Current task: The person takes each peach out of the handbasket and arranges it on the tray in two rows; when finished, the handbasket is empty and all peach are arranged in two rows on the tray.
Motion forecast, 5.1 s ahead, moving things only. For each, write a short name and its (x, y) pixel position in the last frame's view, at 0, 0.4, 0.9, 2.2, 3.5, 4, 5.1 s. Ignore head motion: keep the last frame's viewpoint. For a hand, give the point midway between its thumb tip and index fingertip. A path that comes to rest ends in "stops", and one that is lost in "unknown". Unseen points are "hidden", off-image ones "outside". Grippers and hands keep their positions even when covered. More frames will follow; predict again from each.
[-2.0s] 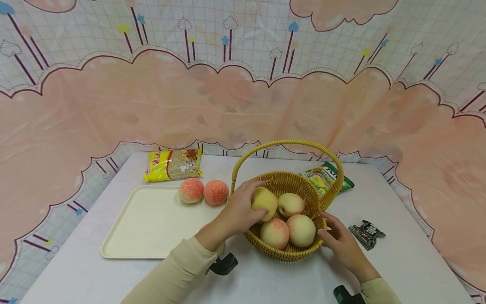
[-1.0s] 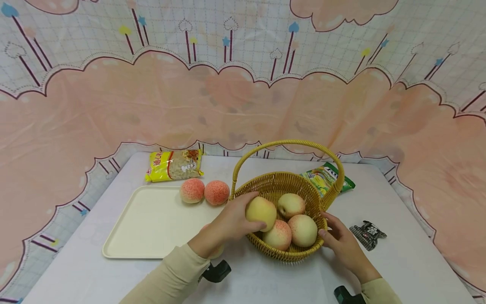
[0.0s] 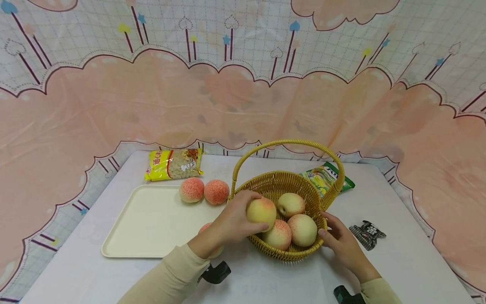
yellow peach with red blush: (260, 215) (256, 215) (234, 216) (179, 217) (179, 236) stops
left hand: (260, 212) (257, 215) (232, 219) (178, 217) (176, 232) (179, 235) (199, 226)

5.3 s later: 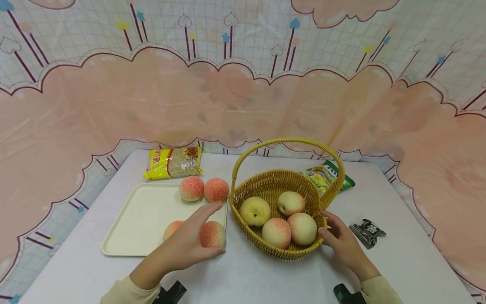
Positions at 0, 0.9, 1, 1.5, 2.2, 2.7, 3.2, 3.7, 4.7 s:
yellow peach with red blush: (255, 211) (255, 211) (255, 211) (257, 211) (258, 212) (258, 210) (262, 207) (267, 205) (269, 209)
left hand: (218, 225) (258, 208) (259, 207) (261, 203) (262, 205) (261, 207) (263, 201) (268, 201) (270, 203)

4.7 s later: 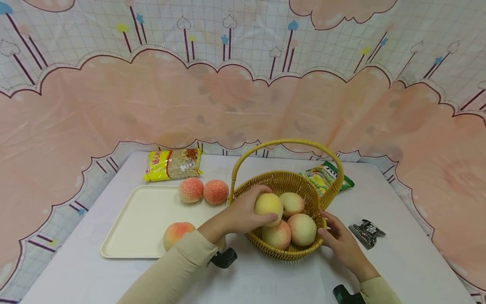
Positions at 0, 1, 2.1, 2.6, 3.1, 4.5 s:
yellow peach with red blush: (268, 209) (263, 222) (240, 220) (205, 214) (179, 204) (155, 198)
left hand: (269, 204) (270, 218) (247, 215) (212, 208) (184, 194) (159, 187)

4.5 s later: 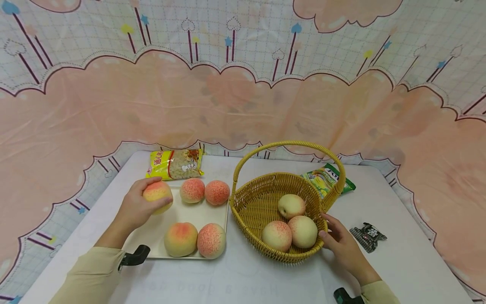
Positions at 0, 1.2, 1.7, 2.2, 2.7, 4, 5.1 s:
yellow peach with red blush: (157, 198) (161, 196) (163, 195) (164, 195) (165, 196) (166, 192) (165, 192)
left hand: (161, 187) (166, 187) (166, 185) (165, 186) (161, 190) (164, 185) (221, 214)

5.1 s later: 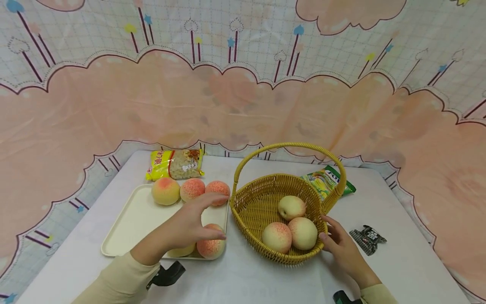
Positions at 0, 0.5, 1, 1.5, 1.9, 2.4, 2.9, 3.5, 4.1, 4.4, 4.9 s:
pale peach with pink speckles: (276, 238) (276, 238) (276, 238) (276, 238) (276, 238) (277, 238) (277, 230) (276, 225) (264, 220) (249, 226) (220, 229)
left hand: (221, 215) (254, 217) (270, 224) (275, 226) (277, 230) (275, 234) (276, 224) (275, 221) (265, 217) (251, 225) (221, 227)

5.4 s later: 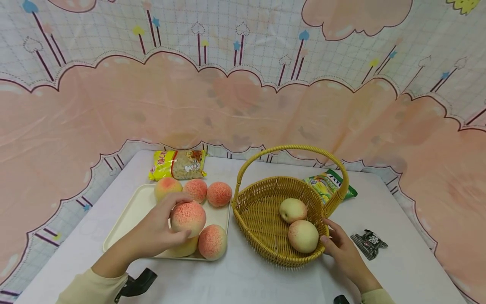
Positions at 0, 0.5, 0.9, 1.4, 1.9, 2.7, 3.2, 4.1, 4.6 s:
pale peach with pink speckles: (188, 220) (161, 221) (146, 227) (149, 234) stops
left hand: (187, 217) (160, 217) (144, 225) (147, 233) (150, 234) (151, 231) (153, 226) (234, 216) (273, 215)

